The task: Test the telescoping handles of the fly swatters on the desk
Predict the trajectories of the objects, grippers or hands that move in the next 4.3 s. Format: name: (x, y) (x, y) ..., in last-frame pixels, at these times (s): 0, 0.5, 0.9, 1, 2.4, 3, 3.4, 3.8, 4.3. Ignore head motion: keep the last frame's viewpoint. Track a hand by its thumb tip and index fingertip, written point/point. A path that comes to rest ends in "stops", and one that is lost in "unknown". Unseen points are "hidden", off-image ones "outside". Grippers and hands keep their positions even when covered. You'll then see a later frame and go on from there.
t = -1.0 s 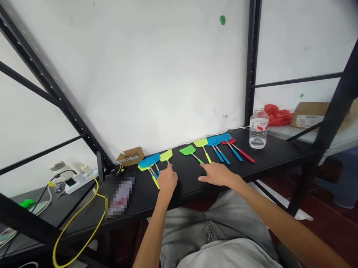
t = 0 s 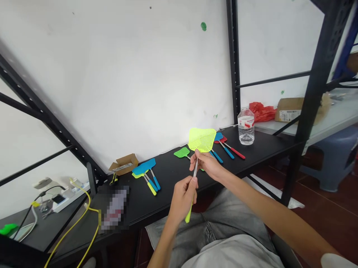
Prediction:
yellow-green fly swatter: (196, 165) (206, 164) (204, 153) (210, 153) (207, 157) (199, 156) (216, 168) (195, 175) (220, 165)
left hand: (196, 178)/(197, 192) (200, 186)/(191, 201) (197, 182)/(192, 199) (200, 184)/(193, 199) (196, 185)/(193, 200) (193, 181)/(191, 195) (210, 198)/(203, 215) (200, 184)/(200, 199) (214, 192)/(209, 208)
right hand: (195, 149)/(191, 163) (216, 129)/(211, 140) (232, 121)/(220, 129) (227, 123)/(213, 130) (228, 124)/(214, 128) (200, 145)/(193, 153) (230, 120)/(225, 129) (197, 148)/(193, 162) (233, 118)/(228, 128)

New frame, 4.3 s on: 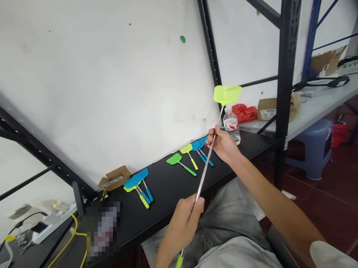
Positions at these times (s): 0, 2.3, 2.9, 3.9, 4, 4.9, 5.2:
yellow-green fly swatter: (205, 171) (235, 162) (195, 181) (163, 202) (159, 211) (182, 208) (179, 217)
right hand: (215, 124)/(211, 134) (257, 114)/(255, 122) (204, 138)/(206, 155) (169, 207)/(171, 229) (167, 214)/(169, 237) (186, 162)/(183, 157) (181, 184)/(181, 186)

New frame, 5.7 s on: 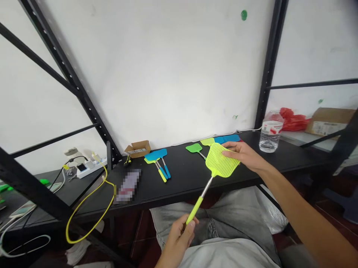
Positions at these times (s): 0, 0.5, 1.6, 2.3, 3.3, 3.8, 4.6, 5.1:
yellow-green fly swatter: (210, 180) (192, 163) (195, 156) stops
blue fly swatter: (164, 162) (164, 162) (178, 159) (217, 151) (214, 164) (215, 158) (221, 167) (214, 167)
left hand: (196, 221)/(200, 226) (193, 179)/(195, 183) (184, 169)/(185, 172) (202, 172)/(202, 171) (216, 179)/(209, 193) (217, 180)/(213, 191) (224, 180)/(221, 197) (220, 178)/(221, 193)
right hand: (222, 154)/(218, 152) (231, 144)/(227, 141) (215, 162)/(211, 160) (227, 139)/(219, 145) (227, 138)/(223, 145) (224, 141)/(217, 147) (232, 134)/(228, 140) (221, 143)/(216, 151)

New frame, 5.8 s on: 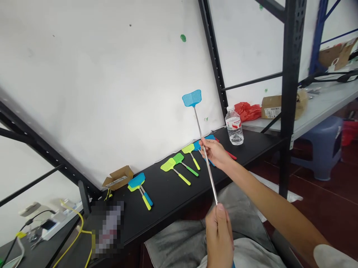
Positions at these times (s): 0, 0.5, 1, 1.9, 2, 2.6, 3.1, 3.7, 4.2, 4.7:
blue fly swatter: (210, 175) (192, 174) (199, 176) (181, 174) (180, 174) (178, 176) (185, 170) (209, 157) (183, 155) (182, 154)
left hand: (218, 204)/(227, 226) (201, 197)/(211, 214) unknown
right hand: (201, 138)/(201, 145) (187, 153)/(188, 163) (189, 151)/(189, 161) (178, 172)/(178, 181) (178, 171)/(177, 180) (173, 170)/(174, 176) (181, 164)/(180, 173) (207, 134)/(207, 150) (179, 175)/(186, 194) (171, 105)/(169, 115)

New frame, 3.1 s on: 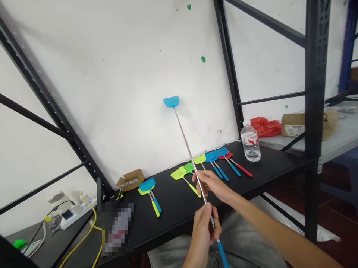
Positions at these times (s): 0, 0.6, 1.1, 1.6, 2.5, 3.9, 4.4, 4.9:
blue fly swatter: (199, 179) (222, 171) (194, 168) (183, 171) (147, 201) (140, 212) (173, 185) (172, 186)
left hand: (208, 201)/(218, 217) (232, 218)/(232, 237) (213, 201)/(208, 219) (209, 204)/(204, 223) (187, 197)/(190, 212) (171, 187)/(176, 192) (182, 182)/(175, 178) (160, 202)/(158, 198)
right hand: (196, 172)/(193, 182) (224, 146)/(223, 161) (194, 182)/(200, 203) (192, 117)/(189, 125) (175, 168)/(179, 188) (184, 191)/(181, 185) (206, 262)/(202, 267) outside

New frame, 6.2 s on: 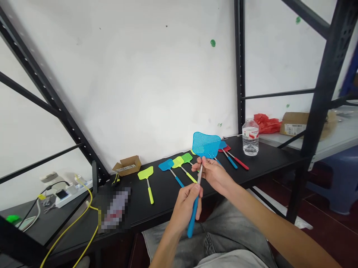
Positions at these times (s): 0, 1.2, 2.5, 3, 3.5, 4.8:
blue fly swatter: (199, 181) (196, 180) (191, 180) (186, 182) (191, 191) (193, 193)
left hand: (198, 183)/(203, 198) (198, 188)/(196, 203) (191, 181)/(199, 187) (190, 184)/(194, 184) (191, 191)/(196, 207) (194, 181)/(199, 191)
right hand: (202, 157)/(199, 163) (199, 163)/(196, 161) (199, 161)/(195, 166) (197, 164)/(196, 172) (229, 164)/(219, 132) (187, 176)/(186, 190)

